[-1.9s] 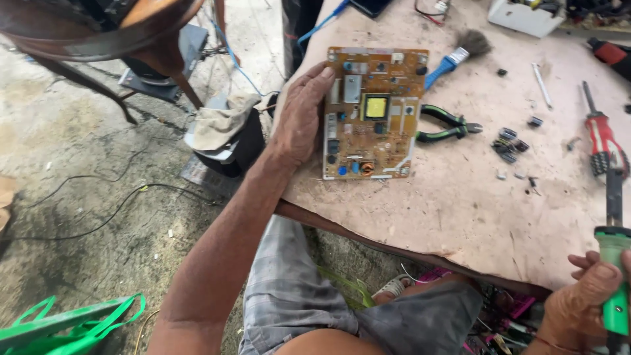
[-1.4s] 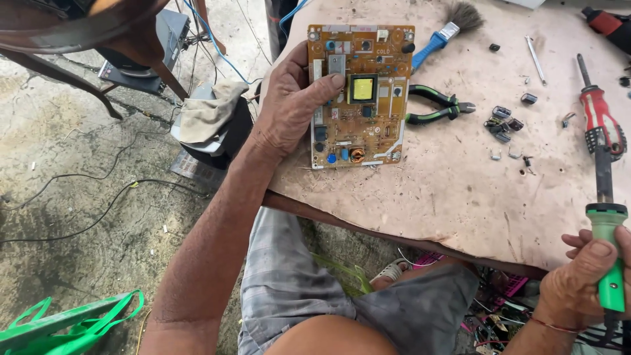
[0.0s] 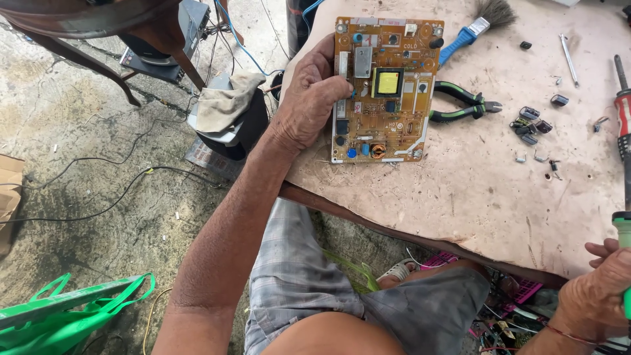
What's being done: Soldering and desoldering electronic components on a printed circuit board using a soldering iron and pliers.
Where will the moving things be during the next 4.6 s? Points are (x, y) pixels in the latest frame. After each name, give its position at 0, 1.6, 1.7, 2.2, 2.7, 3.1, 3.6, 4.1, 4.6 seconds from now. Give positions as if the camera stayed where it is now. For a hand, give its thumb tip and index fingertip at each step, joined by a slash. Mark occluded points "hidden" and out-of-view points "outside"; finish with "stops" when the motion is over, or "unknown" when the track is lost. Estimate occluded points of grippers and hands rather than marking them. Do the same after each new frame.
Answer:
orange and green circuit board: (385, 91) (394, 108) (393, 106) (372, 125) (360, 138) (366, 155) (366, 148) (391, 136) (385, 135)
green-handled soldering iron: (625, 227) outside outside outside outside outside (630, 232) stops
left hand: (350, 85)/(368, 42) (362, 99)/(374, 61) (359, 95)/(366, 50) (354, 128)/(307, 83) (322, 173)/(300, 125) (334, 199)/(336, 157) (329, 166)/(354, 151) (369, 145)/(373, 113) (362, 150)/(364, 122)
right hand: (629, 255)/(606, 245) outside/(612, 249) (618, 264)/(610, 249) outside outside outside (617, 258)/outside stops

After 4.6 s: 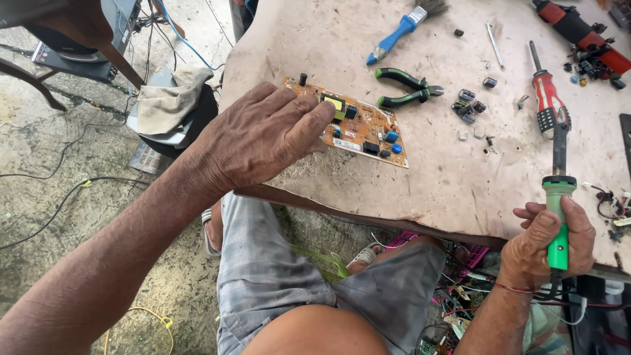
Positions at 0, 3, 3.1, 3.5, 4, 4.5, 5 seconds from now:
orange and green circuit board: (347, 120) (335, 142) stops
green-handled soldering iron: (559, 190) hidden (546, 196) stops
left hand: (327, 137)/(326, 108) (281, 228)/(282, 213) (280, 229)/(277, 223) (280, 229)/(279, 223) (285, 230)/(282, 225) (288, 232)/(282, 231) (280, 229)/(280, 226)

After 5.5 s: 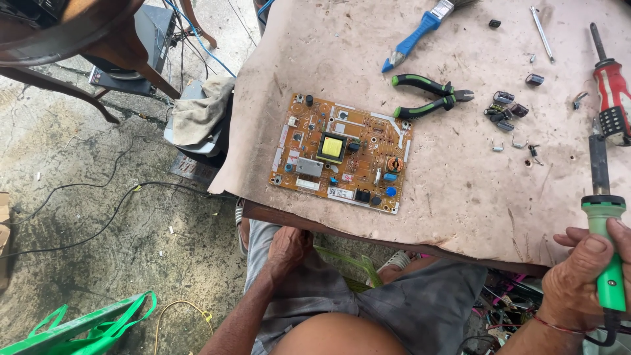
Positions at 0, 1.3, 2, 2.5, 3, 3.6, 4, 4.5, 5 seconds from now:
orange and green circuit board: (341, 153) (341, 153) (341, 153) (339, 154) (365, 179) stops
green-handled soldering iron: (602, 210) (599, 209) (583, 205) (593, 213) stops
left hand: (307, 234)/(303, 236) (346, 293)/(358, 283) (410, 188)/(346, 113) (405, 175)/(364, 107) (392, 245)/(385, 172) (379, 246)/(390, 186) (379, 243)/(386, 192) (382, 245)/(387, 186) (384, 247)/(375, 173)
right hand: (601, 239)/(614, 221) (596, 237)/(610, 219) (589, 215)/(552, 224) (579, 244)/(607, 222) (581, 238)/(601, 220) (587, 248)/(607, 229) (588, 245)/(604, 226) stops

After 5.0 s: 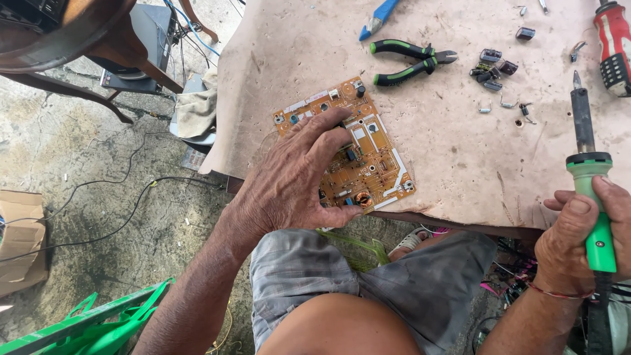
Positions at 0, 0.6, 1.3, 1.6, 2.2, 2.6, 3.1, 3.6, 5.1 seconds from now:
left hand: (363, 212)/(348, 137) (363, 208)/(365, 136) (362, 210)/(353, 161) (363, 212)/(360, 164) (362, 209)/(359, 158) (363, 211)/(344, 139) (365, 208)/(362, 143) (365, 207)/(359, 154) (365, 217)/(353, 130)

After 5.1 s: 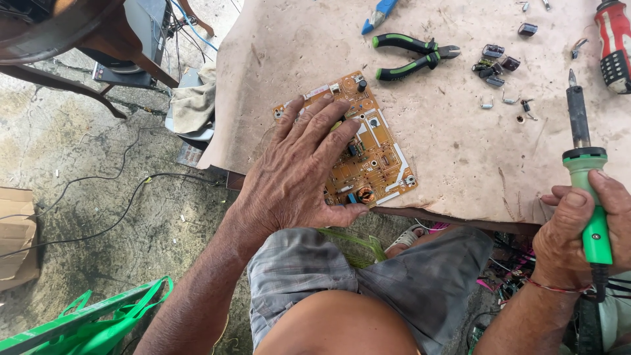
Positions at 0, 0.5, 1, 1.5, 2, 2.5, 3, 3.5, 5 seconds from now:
orange and green circuit board: (345, 146) (346, 146) (371, 168) (327, 117) (329, 123) (332, 126) (333, 125) (328, 130) (356, 179)
green-handled soldering iron: (584, 164) (586, 162) (574, 161) (571, 159) (572, 160) (572, 160) (578, 159) (563, 158) (578, 160)
left hand: (368, 213)/(357, 125) (368, 211)/(358, 125) (332, 220)/(368, 128) (234, 132)/(314, 104) (256, 124)/(316, 110) (260, 126)/(316, 109) (264, 122)/(317, 106) (240, 141)/(310, 106) (296, 239)/(360, 142)
right hand: (582, 192)/(595, 176) (585, 189)/(597, 174) (563, 187)/(592, 164) (560, 184)/(586, 159) (553, 191)/(583, 161) (558, 200)/(577, 165) (566, 184)/(588, 164) (565, 179)/(553, 173) (567, 182)/(587, 166)

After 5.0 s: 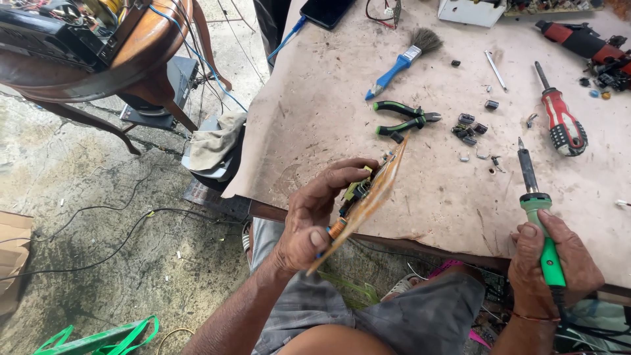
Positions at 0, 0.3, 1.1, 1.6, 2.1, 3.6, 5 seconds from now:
orange and green circuit board: (365, 200) (346, 183) (337, 162) (338, 164) (335, 176) hidden (355, 183)
green-handled soldering iron: (536, 206) (536, 205) (537, 206) (537, 206) (538, 205) (537, 205) (498, 273)
left hand: (324, 237)/(367, 177) (274, 193)/(326, 172) (269, 167)/(326, 147) stops
right hand: (530, 223)/(544, 211) (525, 223)/(548, 211) (532, 224)/(546, 212) (533, 224)/(545, 213) (533, 223)/(546, 213) (532, 224)/(544, 213) (512, 296)/(460, 280)

